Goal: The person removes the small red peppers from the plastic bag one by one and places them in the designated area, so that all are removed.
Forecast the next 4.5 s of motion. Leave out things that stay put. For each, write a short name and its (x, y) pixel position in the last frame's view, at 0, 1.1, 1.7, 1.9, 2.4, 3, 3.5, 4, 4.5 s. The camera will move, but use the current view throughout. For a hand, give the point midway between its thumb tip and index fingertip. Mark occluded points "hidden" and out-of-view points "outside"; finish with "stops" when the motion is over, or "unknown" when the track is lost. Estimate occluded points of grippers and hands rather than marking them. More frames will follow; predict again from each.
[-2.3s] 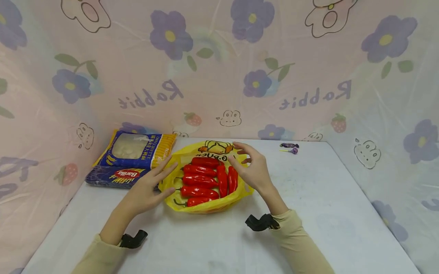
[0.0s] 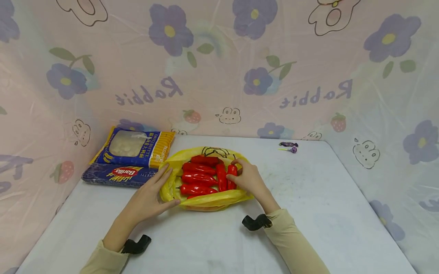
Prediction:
red pepper: (233, 176) (226, 171) (233, 163) (239, 160) (258, 154) (263, 162) (258, 165) stops
right hand: (231, 172) (225, 160) (236, 150) (243, 146) (264, 140) (268, 151) (261, 154) stops

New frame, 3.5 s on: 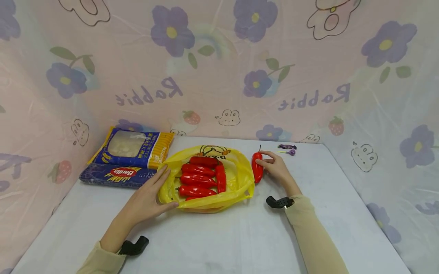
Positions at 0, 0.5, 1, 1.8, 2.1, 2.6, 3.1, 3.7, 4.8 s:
right hand: (260, 156) (259, 157) (258, 158) (263, 156) (262, 150) (247, 148) (235, 153) (228, 161) (222, 174)

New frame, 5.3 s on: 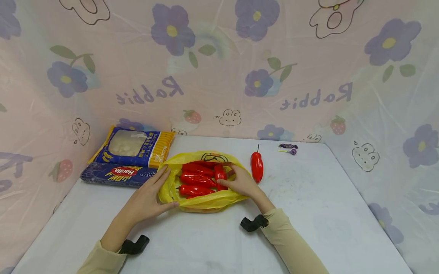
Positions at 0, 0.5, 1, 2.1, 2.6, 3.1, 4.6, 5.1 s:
red pepper: (220, 177) (221, 176) (218, 177) (226, 164) (243, 157) (274, 156) (273, 168) (275, 167)
right hand: (221, 174) (221, 172) (217, 173) (226, 156) (246, 147) (278, 145) (279, 160) (279, 161)

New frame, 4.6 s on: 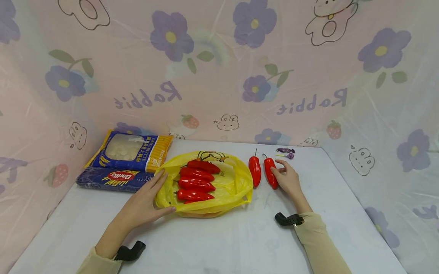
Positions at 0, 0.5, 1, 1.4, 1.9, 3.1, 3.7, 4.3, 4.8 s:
right hand: (277, 165) (277, 166) (276, 166) (276, 166) (277, 166) (248, 151) (204, 184) (201, 203) (200, 207)

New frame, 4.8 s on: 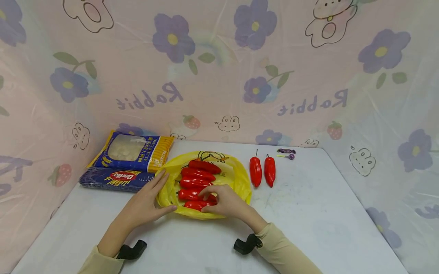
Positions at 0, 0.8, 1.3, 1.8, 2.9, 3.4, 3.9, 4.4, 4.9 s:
red pepper: (198, 205) (199, 207) (200, 203) (208, 192) (237, 170) (264, 167) (282, 166) (291, 167) (290, 174)
right hand: (201, 207) (203, 210) (204, 206) (212, 194) (240, 169) (269, 162) (288, 160) (298, 163) (296, 171)

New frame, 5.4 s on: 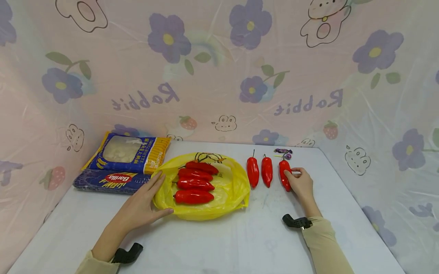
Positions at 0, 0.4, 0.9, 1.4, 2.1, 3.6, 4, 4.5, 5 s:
right hand: (292, 172) (294, 170) (292, 169) (294, 169) (293, 168) (223, 164) (206, 178) (193, 199) (193, 202)

